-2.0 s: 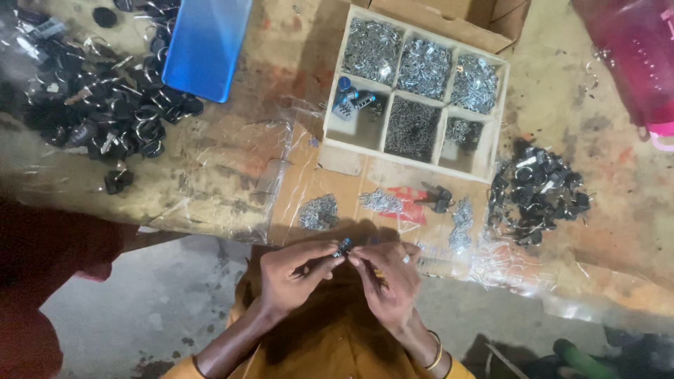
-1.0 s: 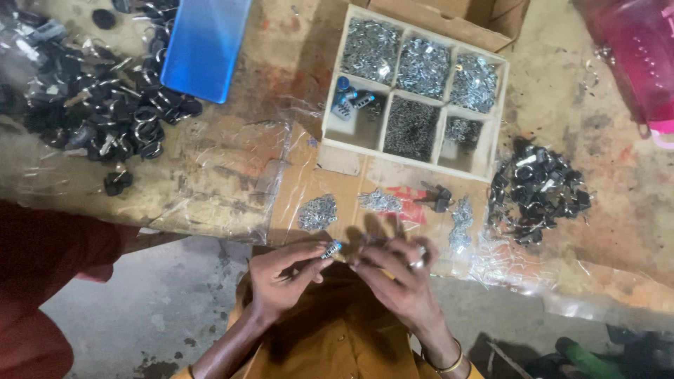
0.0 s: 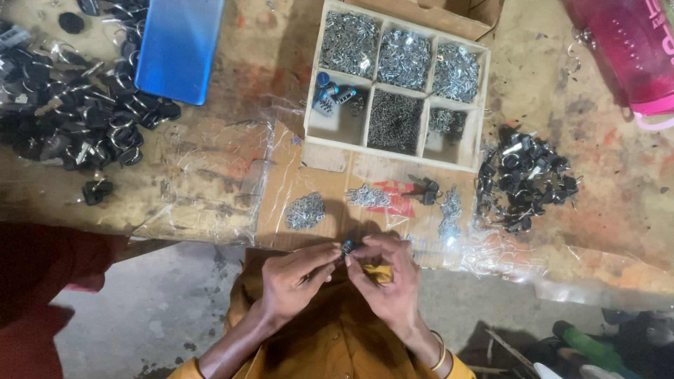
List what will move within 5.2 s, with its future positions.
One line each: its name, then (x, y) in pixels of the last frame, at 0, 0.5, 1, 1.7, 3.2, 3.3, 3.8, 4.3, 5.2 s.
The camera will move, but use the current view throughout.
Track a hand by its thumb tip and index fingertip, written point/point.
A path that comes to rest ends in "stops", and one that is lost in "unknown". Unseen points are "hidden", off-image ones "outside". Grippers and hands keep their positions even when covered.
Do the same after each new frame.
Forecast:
blue-capped metal lock cylinder: (347, 248) (326, 248) (328, 247) (336, 245) (346, 258) (346, 259) (339, 271) (339, 278) outside
pair of black-headed keys on a ring: (427, 192) (427, 192) (427, 192) (427, 192) (391, 260) (378, 261) (372, 274) (358, 280) outside
left hand: (331, 264)/(334, 250) (316, 262)/(313, 247) (318, 260)/(316, 245) (330, 259)/(325, 243) (345, 266)/(347, 256) (343, 271)/(344, 256) (336, 272)/(310, 268) (340, 287)/(316, 279) (339, 247)/(339, 237)
right hand: (352, 261)/(368, 238) (352, 244)/(351, 218) (336, 271)/(359, 212) (350, 258)/(356, 252) (388, 268)/(392, 257) (379, 272)/(385, 259) (386, 281)/(390, 273) (362, 291)/(358, 287) (516, 204)/(519, 187)

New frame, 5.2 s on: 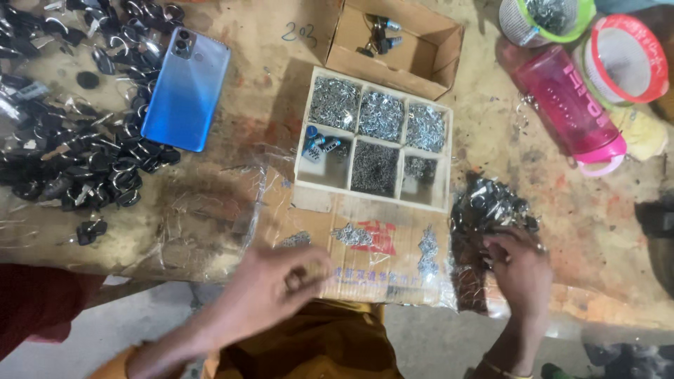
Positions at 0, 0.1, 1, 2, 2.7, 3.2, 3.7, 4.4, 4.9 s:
blue-capped metal lock cylinder: (332, 145) (332, 145) hidden (375, 157) (374, 155) (370, 160) stops
pair of black-headed keys on a ring: hidden hidden (418, 228) (404, 223) stops
left hand: (327, 283)/(326, 273) (321, 238)/(318, 231) (335, 151)/(344, 138) (369, 167)/(374, 148) (367, 164)/(370, 147) (366, 169)/(369, 154) stops
right hand: (485, 241)/(486, 226) (487, 243)/(489, 232) (419, 242)/(416, 234) (396, 165)/(397, 157) (394, 154)/(399, 151) (382, 161)/(376, 153) (386, 161)/(384, 154) (377, 169)/(376, 156) (385, 164)/(380, 157)

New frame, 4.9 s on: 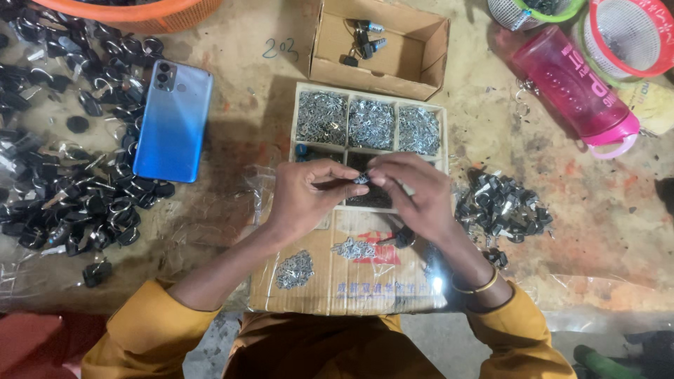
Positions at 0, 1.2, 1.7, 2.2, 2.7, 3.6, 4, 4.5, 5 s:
right hand: (376, 178)/(369, 172) (379, 168)/(379, 164) (372, 181)/(368, 170) (378, 173)/(406, 122) (373, 177)/(397, 134) (378, 181)/(377, 170) (382, 167)/(381, 165) (373, 173)/(371, 170) (382, 187)/(373, 175)

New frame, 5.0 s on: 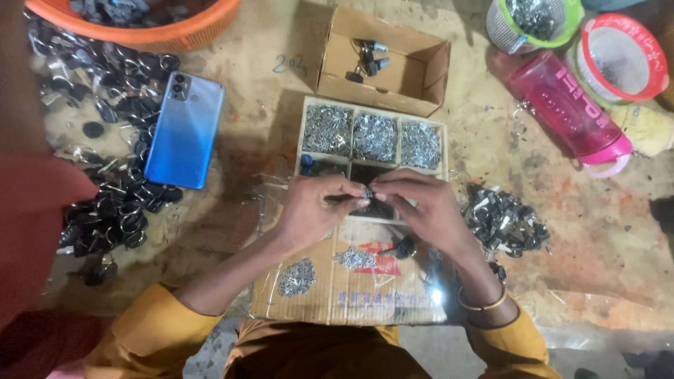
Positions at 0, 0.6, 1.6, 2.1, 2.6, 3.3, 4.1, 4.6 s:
blue-capped metal lock cylinder: (368, 194) (367, 195) (368, 199) (369, 200) (369, 192) (330, 280) (328, 313) (319, 313)
left hand: (360, 201)/(360, 191) (359, 204)/(362, 193) (358, 204)/(360, 197) (359, 206)/(361, 196) (360, 200)/(359, 191) (319, 291)/(316, 278) (323, 325)/(317, 310) (310, 327)/(306, 314)
right hand: (385, 198)/(376, 186) (379, 197)/(376, 187) (383, 204)/(377, 196) (385, 205)/(377, 194) (402, 227)/(402, 218) (360, 319)/(373, 289) (353, 323)/(349, 311) (331, 328)/(326, 311)

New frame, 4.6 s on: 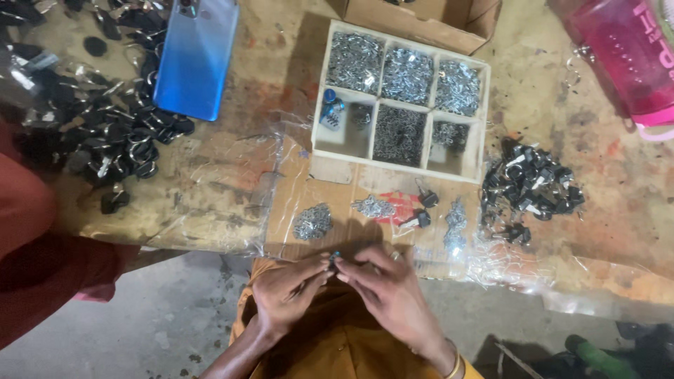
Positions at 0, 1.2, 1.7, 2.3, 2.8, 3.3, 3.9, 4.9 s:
blue-capped metal lock cylinder: (334, 259) (335, 263) (343, 261) (355, 263) (363, 267) (351, 261) (353, 258) (328, 258)
left hand: (324, 272)/(320, 259) (328, 275)/(324, 261) (337, 274)/(332, 258) (350, 276)/(345, 261) (348, 278)/(352, 272) (344, 273)/(341, 260) (344, 271)/(342, 254) (322, 268)/(318, 256)
right hand: (344, 274)/(341, 257) (363, 287)/(367, 275) (363, 285)/(363, 275) (372, 273)/(376, 267) (369, 282)/(377, 270) (393, 281)/(392, 274) (369, 269)/(368, 252) (353, 275)/(367, 240)

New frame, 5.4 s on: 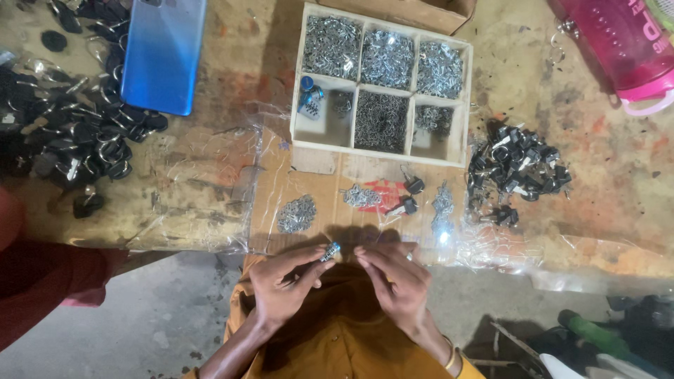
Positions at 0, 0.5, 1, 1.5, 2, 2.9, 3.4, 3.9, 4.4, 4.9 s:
blue-capped metal lock cylinder: (330, 252) (337, 249) (310, 249) (305, 248) (305, 249) (339, 252) (331, 251) (335, 251) (347, 272) (342, 262)
pair of black-headed keys on a ring: (411, 196) (411, 196) (411, 196) (411, 196) (411, 196) (411, 196) (411, 196) (411, 196) (411, 196) (437, 262)
left hand: (326, 265)/(322, 249) (325, 263)/(324, 252) (304, 259)/(298, 251) (301, 261)/(292, 248) (303, 260)/(294, 249) (326, 265)/(328, 256) (326, 264)/(320, 250) (325, 264)/(322, 250) (345, 285)/(348, 277) (331, 264)/(337, 254)
right hand: (358, 260)/(359, 254) (342, 260)/(363, 239) (327, 247)/(330, 227) (333, 263)/(334, 227) (334, 268)/(333, 255) (346, 268)/(353, 252) (357, 272)/(354, 268) (342, 262)/(348, 252) (349, 290)/(358, 274) (423, 266)/(434, 253)

